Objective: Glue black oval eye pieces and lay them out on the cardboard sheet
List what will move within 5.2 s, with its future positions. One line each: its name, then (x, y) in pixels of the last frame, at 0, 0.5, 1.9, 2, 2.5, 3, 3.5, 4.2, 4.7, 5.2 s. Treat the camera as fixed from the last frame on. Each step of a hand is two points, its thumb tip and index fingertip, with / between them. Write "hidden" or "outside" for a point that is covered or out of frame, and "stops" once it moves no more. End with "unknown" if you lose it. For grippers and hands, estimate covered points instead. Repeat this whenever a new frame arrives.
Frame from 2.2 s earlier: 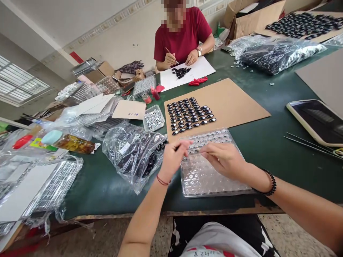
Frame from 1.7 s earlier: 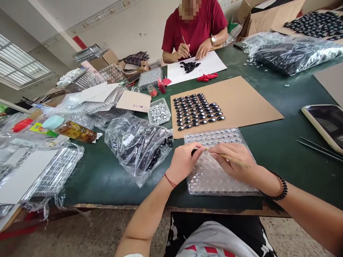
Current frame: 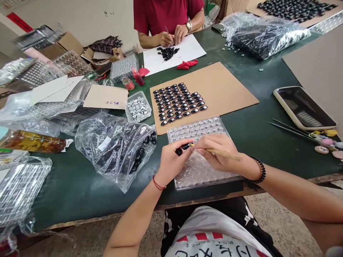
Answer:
wooden pick-up stick with yellow tip: (216, 152) (204, 145) (208, 115) (210, 99) (192, 85) (202, 70) (214, 117) (225, 130) (232, 140) (216, 148)
handful of black oval pieces: (180, 151) (180, 153) (167, 150) (163, 152) (157, 140) (163, 141) (166, 143) (181, 152) (180, 153) (178, 154)
black oval eye piece: (186, 146) (188, 149) (192, 127) (197, 109) hidden hidden hidden hidden hidden hidden
left hand: (194, 147)/(194, 142) (195, 149)/(195, 144) (176, 137)/(176, 139) (168, 134)/(169, 135) (154, 136)/(155, 133) (162, 133)/(166, 131) (167, 131)/(168, 135) (194, 147)/(189, 153) (193, 151)/(194, 147) (191, 151)/(192, 139)
right hand: (199, 150)/(195, 153) (211, 124)/(209, 139) (197, 127)/(197, 125) (199, 110)/(199, 108) (194, 89)/(194, 91) (200, 77)/(198, 81) (206, 123)/(205, 129) (209, 134)/(210, 139) (212, 146)/(207, 150) (200, 150)/(199, 152)

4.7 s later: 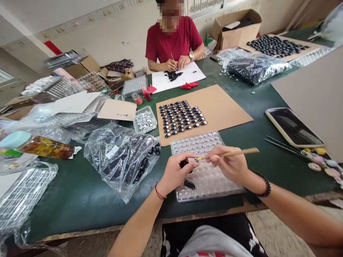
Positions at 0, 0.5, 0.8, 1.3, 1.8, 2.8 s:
wooden pick-up stick with yellow tip: (229, 153) (217, 161) (213, 163) (218, 161) (226, 157) (221, 170)
left hand: (196, 162)/(197, 159) (194, 163)/(195, 152) (194, 163)/(198, 159) (192, 159)/(190, 167) (199, 165)/(197, 161) (201, 166)/(202, 159)
right hand: (212, 158)/(209, 162) (202, 162)/(202, 164) (201, 163)/(200, 164) (203, 160)/(202, 164) (208, 158)/(205, 160) (204, 167)/(203, 169)

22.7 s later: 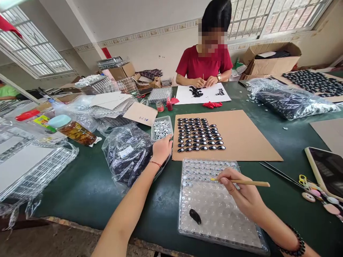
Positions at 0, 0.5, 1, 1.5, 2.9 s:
wooden pick-up stick with yellow tip: (241, 181) (247, 177) (256, 165) (264, 174) (256, 193)
small bunch of black oval pieces: hidden hidden (169, 142) (181, 149) (199, 183)
left hand: (172, 142)/(171, 139) (170, 143)/(169, 142) (172, 142)/(170, 140) (188, 149)/(188, 150) (213, 186)/(214, 179)
right hand: (222, 180)/(219, 184) (226, 174)/(224, 180) (242, 169)/(243, 175) (245, 177)/(244, 182) (232, 187)/(228, 191)

